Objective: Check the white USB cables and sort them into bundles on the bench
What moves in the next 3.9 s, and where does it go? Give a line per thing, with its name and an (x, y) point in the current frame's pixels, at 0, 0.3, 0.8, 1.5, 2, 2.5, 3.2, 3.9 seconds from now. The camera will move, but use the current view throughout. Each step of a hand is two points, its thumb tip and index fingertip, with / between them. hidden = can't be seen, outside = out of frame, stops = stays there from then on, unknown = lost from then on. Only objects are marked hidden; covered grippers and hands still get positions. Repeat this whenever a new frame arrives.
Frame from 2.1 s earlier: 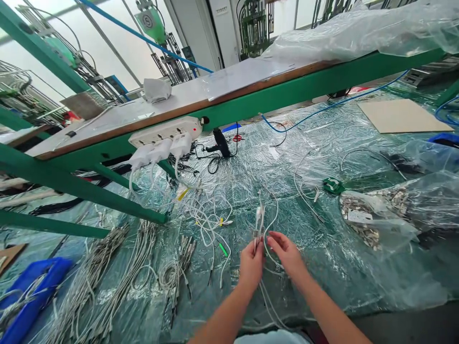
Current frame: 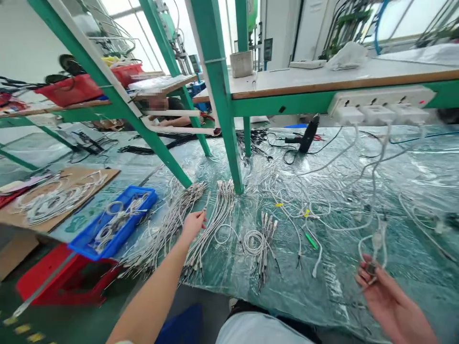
pair of white USB cables: (374, 263) (380, 269) (392, 294) (447, 330) (424, 337) outside (357, 318) (345, 303)
white USB cable: (199, 234) (225, 207) hidden hidden hidden hidden hidden hidden
left hand: (207, 212)/(207, 217) (246, 207)/(242, 203) (395, 267)/(390, 275) (283, 234)/(286, 235) (317, 275)/(321, 281) (329, 289)/(334, 296) (323, 265)/(321, 261) (300, 244)/(306, 251)
right hand: (372, 265)/(365, 256) (384, 265)/(378, 255) (389, 283)/(381, 270) outside outside outside outside (376, 315)/(352, 322)

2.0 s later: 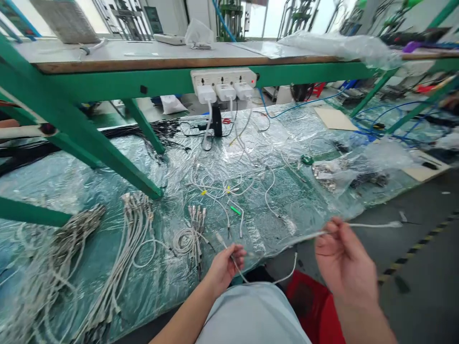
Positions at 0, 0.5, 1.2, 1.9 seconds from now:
pair of white USB cables: (287, 247) (286, 274) (262, 259) (245, 256)
left hand: (237, 243)/(242, 246) (249, 248)/(252, 251) (228, 236)/(228, 233) (211, 228)/(214, 232)
right hand: (342, 226)/(337, 222) (305, 256)/(292, 255) (291, 256)/(293, 256) (261, 253)/(252, 267)

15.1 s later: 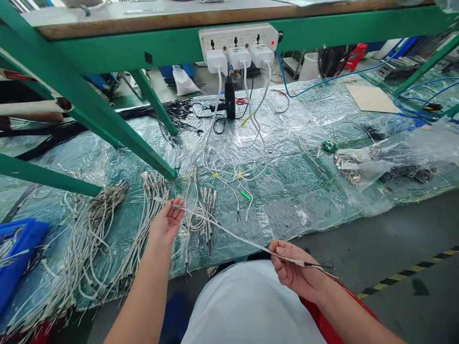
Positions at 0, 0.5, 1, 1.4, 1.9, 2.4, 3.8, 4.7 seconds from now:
white USB cable with clear plug: (240, 239) (214, 259) (211, 279) (216, 294) (240, 293) (255, 285) (241, 284) (242, 273)
left hand: (169, 204)/(172, 201) (147, 217)/(152, 218) (216, 263)/(216, 273) (223, 279)/(223, 290) (245, 282)/(246, 289) (259, 276)/(260, 288) (244, 252)/(257, 280) (247, 262)/(246, 277)
right hand: (274, 248)/(273, 250) (259, 260)/(257, 266) (223, 246)/(217, 233) (228, 256)/(222, 246) (251, 249)/(238, 241) (268, 245)/(252, 237) (261, 228)/(258, 241) (259, 232)/(254, 254)

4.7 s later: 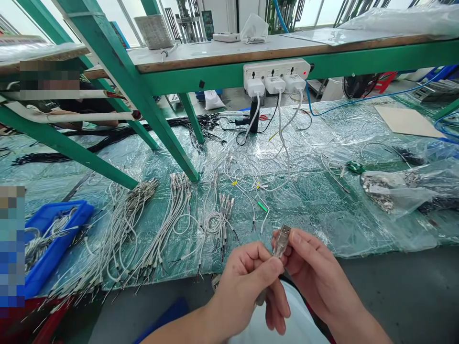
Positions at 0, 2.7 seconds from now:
white USB cable with clear plug: (273, 268) (318, 179)
left hand: (277, 258)/(275, 273) (316, 205)/(310, 210)
right hand: (289, 232)/(284, 252) (319, 197)/(316, 197)

